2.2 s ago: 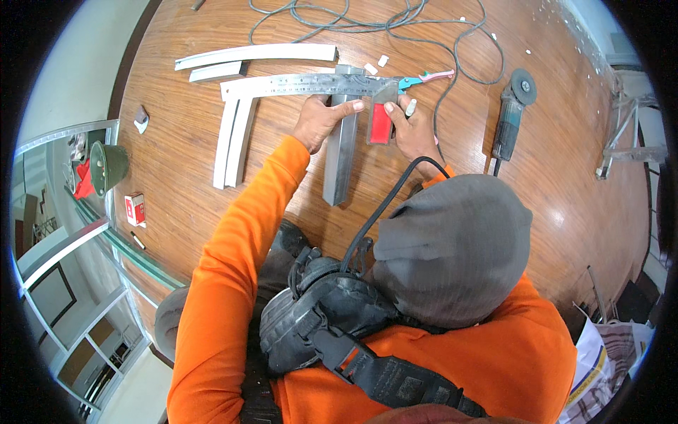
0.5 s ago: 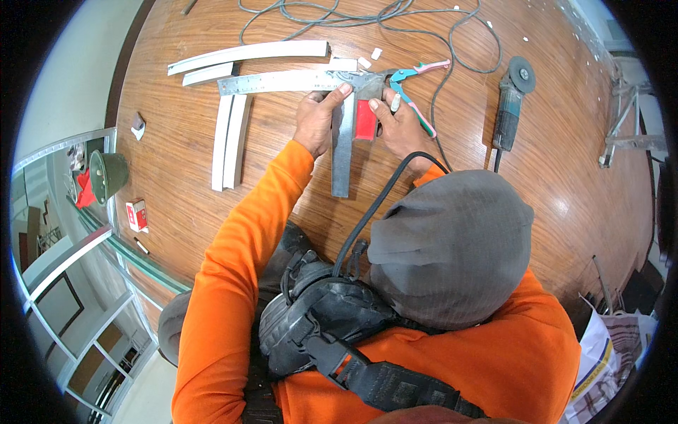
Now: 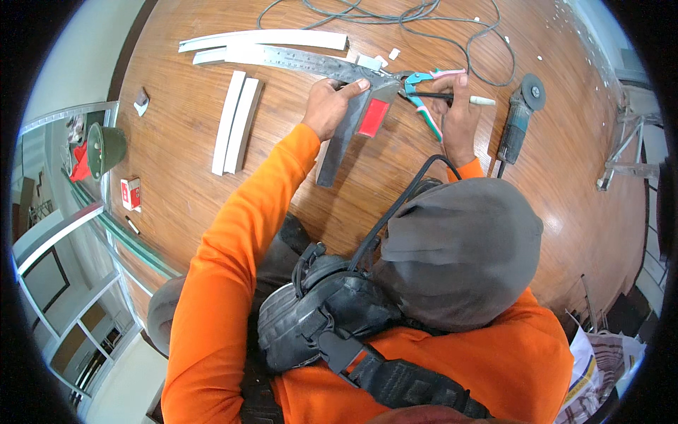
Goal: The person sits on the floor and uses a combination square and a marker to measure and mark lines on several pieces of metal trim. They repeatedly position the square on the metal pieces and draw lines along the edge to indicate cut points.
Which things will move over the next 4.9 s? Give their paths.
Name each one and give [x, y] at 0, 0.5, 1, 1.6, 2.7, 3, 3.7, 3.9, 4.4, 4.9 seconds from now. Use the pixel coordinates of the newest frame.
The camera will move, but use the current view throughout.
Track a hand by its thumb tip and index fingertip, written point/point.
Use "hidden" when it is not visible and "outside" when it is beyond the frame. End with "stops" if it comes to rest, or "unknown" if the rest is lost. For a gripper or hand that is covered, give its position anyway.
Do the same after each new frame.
steel square with red handle: [331, 68] [333, 68] [338, 66] [426, 58] [349, 77] [349, 86] [352, 93] stops
black marker with white cap: [449, 98] [416, 89] [424, 102] [466, 111] [417, 120] [419, 115] stops
short silver metal trim piece: [344, 123] [348, 123] [353, 118] [335, 114] [351, 127] [361, 125] stops
left hand: [366, 84]/[364, 90] [372, 91]/[368, 92] [369, 83]/[365, 79] [310, 114]/[309, 123] [375, 106]/[370, 91] [380, 107]/[378, 94] [378, 109]/[378, 99] stops
right hand: [446, 78]/[429, 78] [397, 86]/[392, 77] [404, 89]/[398, 84] [453, 91]/[442, 81] [402, 102]/[393, 104] [397, 106]/[390, 107] [400, 105]/[391, 105] [396, 107]/[389, 106] stops

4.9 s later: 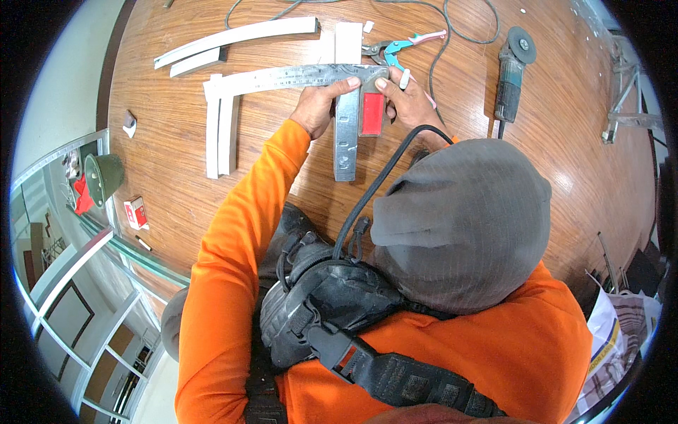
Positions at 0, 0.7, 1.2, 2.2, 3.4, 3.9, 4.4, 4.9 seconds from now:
steel square with red handle: [324, 75] [324, 77] [323, 76] [324, 73] [324, 69] [322, 64] stops
black marker with white cap: [404, 83] [402, 83] [402, 84] [403, 84] [403, 82] [417, 83] [396, 66] [423, 77]
left hand: [355, 81]/[355, 75] [354, 81]/[354, 84] [353, 78]/[356, 88] [354, 76]/[359, 82] [355, 72]/[358, 76] [356, 73]/[354, 83] [357, 78]/[356, 82] [348, 69]/[350, 78]
right hand: [376, 80]/[370, 79] [378, 81]/[367, 77] [377, 78]/[369, 81] [376, 77]/[372, 84] [378, 75]/[373, 82] [409, 62]/[395, 66] [377, 65]/[368, 58] [397, 66]/[392, 70]

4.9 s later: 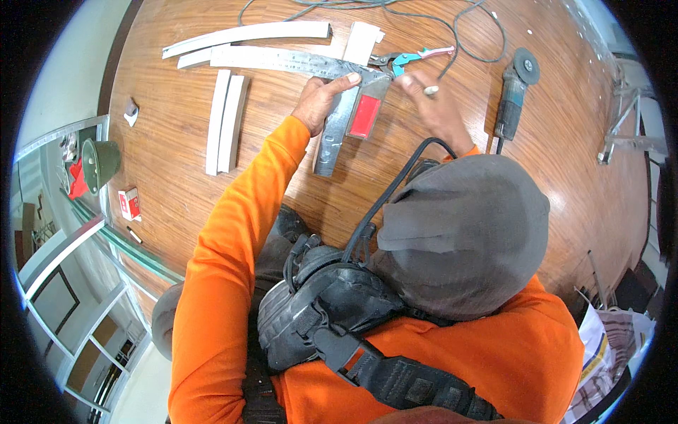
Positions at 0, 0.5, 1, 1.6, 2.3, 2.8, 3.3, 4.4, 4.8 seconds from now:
black marker with white cap: [427, 91] [408, 97] [394, 93] [439, 91] [427, 87] [412, 98] [395, 98] [401, 100] [406, 98]
left hand: [355, 78]/[356, 87] [362, 95]/[356, 84] [346, 77]/[357, 79] [349, 82]/[350, 87] [349, 79]/[350, 84] [356, 88]/[346, 81] [345, 75]/[353, 74] [347, 74]/[353, 77] [352, 72]/[357, 80]
right hand: [404, 79]/[398, 82] [382, 90]/[380, 94] [371, 89]/[372, 87] [428, 69]/[413, 75] [409, 74]/[405, 77] [388, 90]/[383, 96] [373, 91]/[372, 93] [378, 92]/[377, 99] [379, 89]/[372, 85]

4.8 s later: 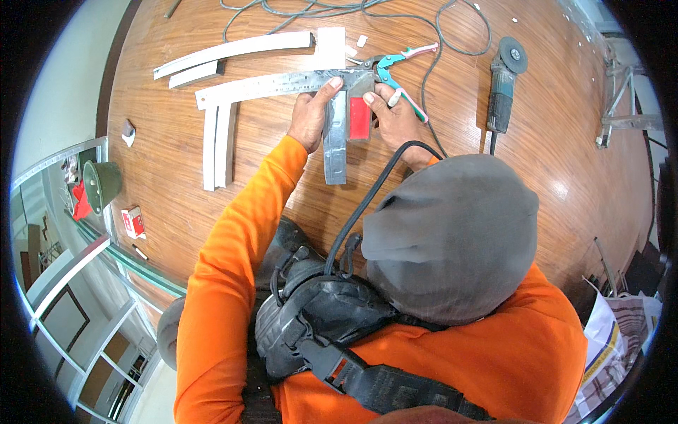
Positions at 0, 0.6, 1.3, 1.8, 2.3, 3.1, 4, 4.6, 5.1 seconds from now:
black marker with white cap: [393, 100] [396, 101] [394, 100] [390, 101] [391, 100] [381, 74] [393, 98] [398, 98] [396, 107]
left hand: [337, 78]/[344, 86] [339, 75]/[347, 88] [334, 78]/[341, 78] [333, 78]/[341, 78] [334, 78]/[340, 79] [345, 82]/[345, 97] [340, 88]/[342, 88] [350, 88]/[349, 80] [355, 86]/[351, 82]
right hand: [365, 93]/[359, 89] [368, 96]/[362, 91] [366, 95]/[361, 97] [365, 95]/[361, 95] [364, 96]/[361, 98] [365, 74]/[359, 64] [367, 94]/[367, 93] [373, 89]/[372, 93] [375, 92]/[367, 85]

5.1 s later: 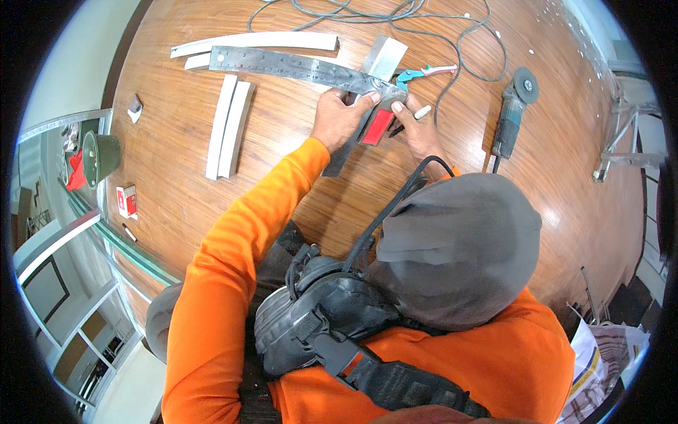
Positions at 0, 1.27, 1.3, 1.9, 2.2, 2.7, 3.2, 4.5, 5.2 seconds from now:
steel square with red handle: [341, 77] [333, 79] [333, 80] [351, 83] [349, 73] [347, 71] [342, 68] [350, 60] [343, 69]
black marker with white cap: [411, 121] [424, 84] [423, 85] [429, 106] [455, 102] [436, 92] [439, 90] [428, 106] [420, 110]
short silver metal trim piece: [363, 108] [353, 115] [353, 116] [374, 113] [380, 99] [375, 100] [365, 103] [357, 98] [356, 99]
left hand: [377, 96]/[372, 91] [362, 88]/[362, 95] [361, 88]/[362, 96] [385, 94]/[382, 96] [393, 95]/[384, 91] [385, 95]/[379, 90] [379, 89]/[371, 88] [362, 77]/[364, 71] [363, 79]/[364, 71]
right hand: [394, 104]/[386, 96] [429, 78]/[410, 66] [428, 78]/[410, 67] [428, 85]/[409, 78] [449, 92]/[445, 78] [419, 89]/[416, 80] [424, 85]/[419, 78] [405, 93]/[394, 96] [392, 97]/[383, 96]

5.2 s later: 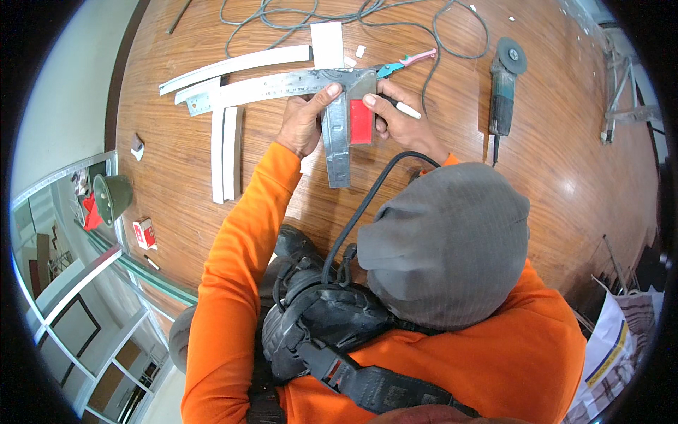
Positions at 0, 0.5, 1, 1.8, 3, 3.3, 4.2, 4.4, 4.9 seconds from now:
steel square with red handle: [314, 81] [308, 91] [311, 82] [200, 14] hidden hidden hidden hidden hidden
black marker with white cap: [398, 105] [388, 111] [397, 107] outside hidden hidden hidden hidden hidden
short silver metal trim piece: [334, 107] [326, 111] [331, 109] [241, 34] hidden hidden hidden hidden hidden
left hand: [334, 87]/[337, 77] [324, 94]/[329, 85] [335, 87]/[336, 80] [245, 11]/[255, 7] unknown
right hand: [367, 97]/[360, 98] [358, 106]/[353, 105] [365, 100]/[359, 100] outside unknown

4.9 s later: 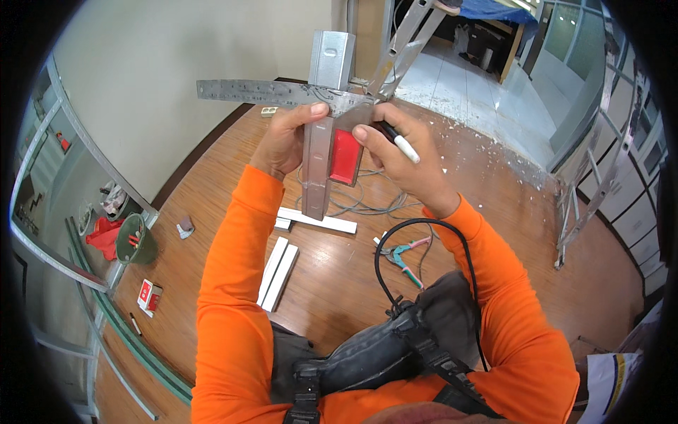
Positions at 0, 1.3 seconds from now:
black marker with white cap: [394, 137] [406, 146]
short silver metal trim piece: [320, 127] [331, 143]
left hand: [319, 103]/[336, 103] [344, 120]/[345, 115]
right hand: [360, 131]/[361, 124] [383, 129]/[375, 132]

